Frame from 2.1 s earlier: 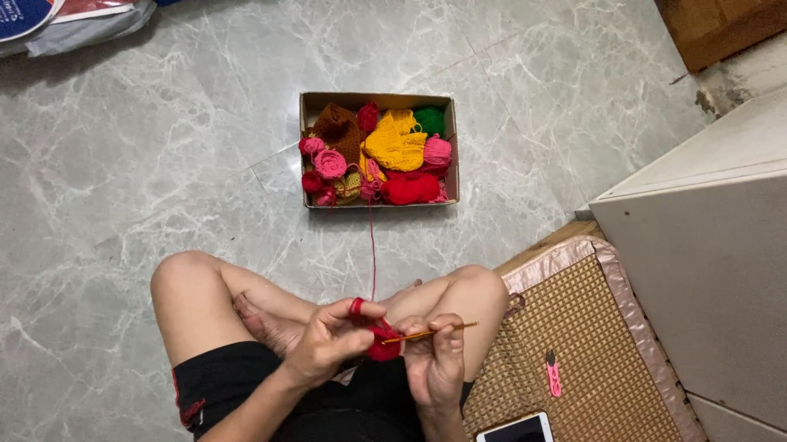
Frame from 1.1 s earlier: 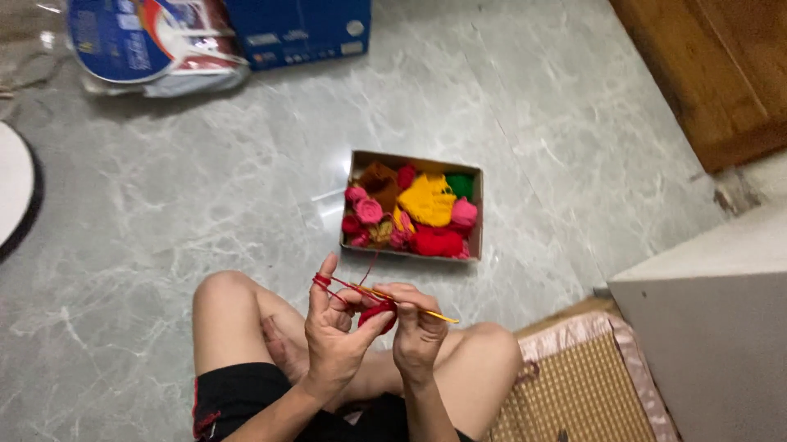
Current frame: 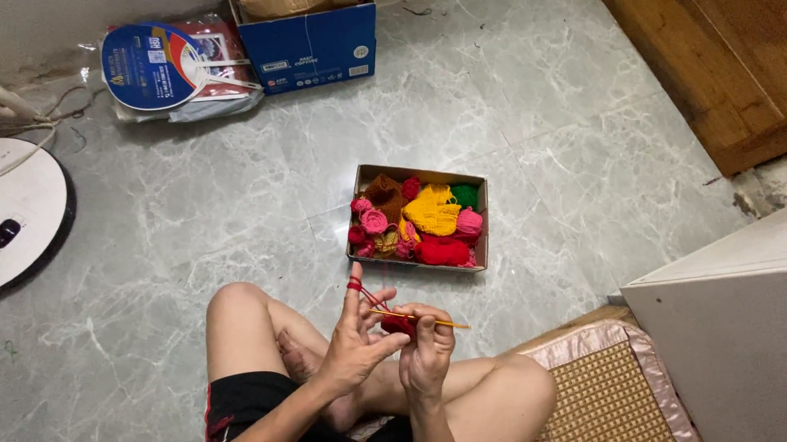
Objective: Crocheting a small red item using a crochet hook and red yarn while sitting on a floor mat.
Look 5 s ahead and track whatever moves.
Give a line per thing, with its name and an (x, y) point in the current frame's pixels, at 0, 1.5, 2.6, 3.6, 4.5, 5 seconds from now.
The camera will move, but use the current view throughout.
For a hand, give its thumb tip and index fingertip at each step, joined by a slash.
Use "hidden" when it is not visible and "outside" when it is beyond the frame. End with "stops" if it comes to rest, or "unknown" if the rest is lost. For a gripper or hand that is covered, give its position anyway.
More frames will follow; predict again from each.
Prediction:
gold crochet hook: (421, 319) (415, 331) (415, 360) (393, 346) (406, 330) (399, 325)
small red crochet piece with its working yarn: (397, 325) (356, 334) (369, 330) (364, 339) (372, 336) (375, 353)
left hand: (400, 340)/(355, 266) (358, 339)/(348, 305) (370, 338)/(359, 308) (365, 339)/(354, 277) (374, 340)/(376, 296) (343, 308)/(343, 265)
right hand: (427, 320)/(417, 313) (423, 333)/(413, 327) (422, 374)/(413, 355) (389, 352)/(389, 342) (408, 338)/(400, 325) (417, 318)/(405, 319)

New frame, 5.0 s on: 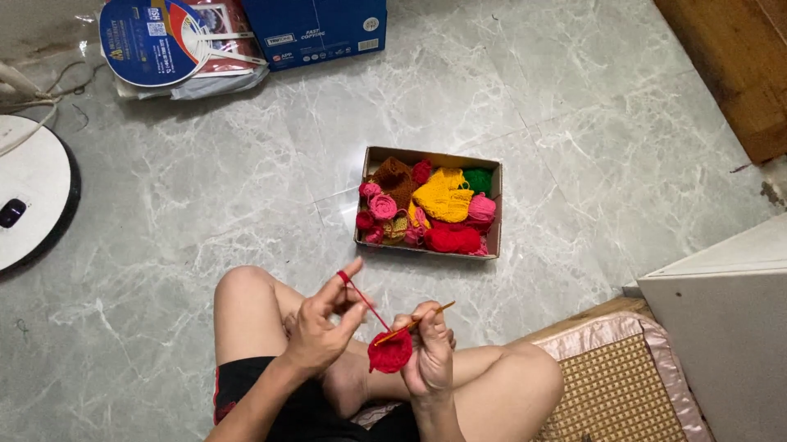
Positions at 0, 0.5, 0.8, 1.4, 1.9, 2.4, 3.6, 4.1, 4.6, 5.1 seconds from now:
gold crochet hook: (414, 323) (411, 324) (404, 329) (438, 333) (401, 335) (430, 341) (433, 324) (430, 308) (429, 324) (421, 311)
small red crochet piece with its working yarn: (390, 351) (387, 335) (382, 337) (367, 339) (375, 341) (344, 330) (422, 343) (410, 323) (414, 339) (408, 330)
left hand: (358, 306)/(358, 261) (397, 337)/(364, 273) (384, 338)/(354, 262) (373, 339)/(365, 265) (380, 342)/(376, 272) (346, 330)/(373, 289) (301, 387)/(295, 402) (406, 341)/(362, 261) (363, 312)/(333, 250) (373, 307)/(361, 262)
right hand: (434, 316)/(421, 317) (410, 327)/(407, 318) (400, 335)/(401, 328) (452, 340)/(440, 330) (396, 338)/(398, 334) (436, 348)/(430, 336) (451, 313)/(437, 317) (439, 314)/(432, 304) (444, 324)/(434, 318) (436, 310)/(426, 306)

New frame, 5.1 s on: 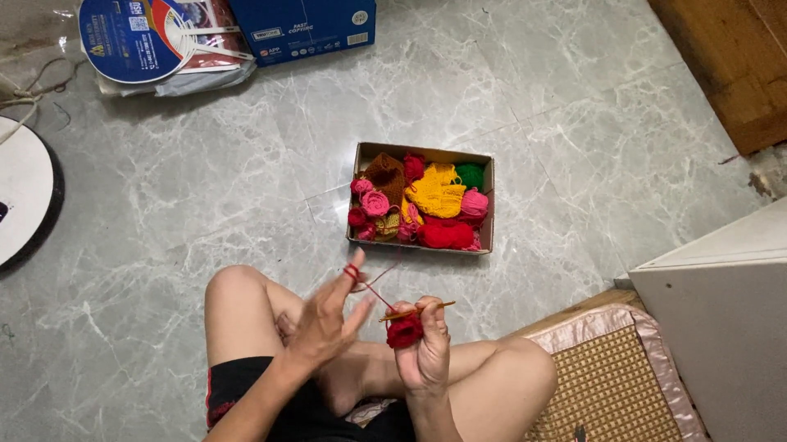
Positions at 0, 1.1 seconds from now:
gold crochet hook: (417, 311) (426, 327)
small red crochet piece with its working yarn: (405, 330) (390, 342)
left hand: (368, 307)/(356, 262) (394, 348)/(385, 287)
right hand: (432, 309)/(422, 306) (443, 336)/(434, 323)

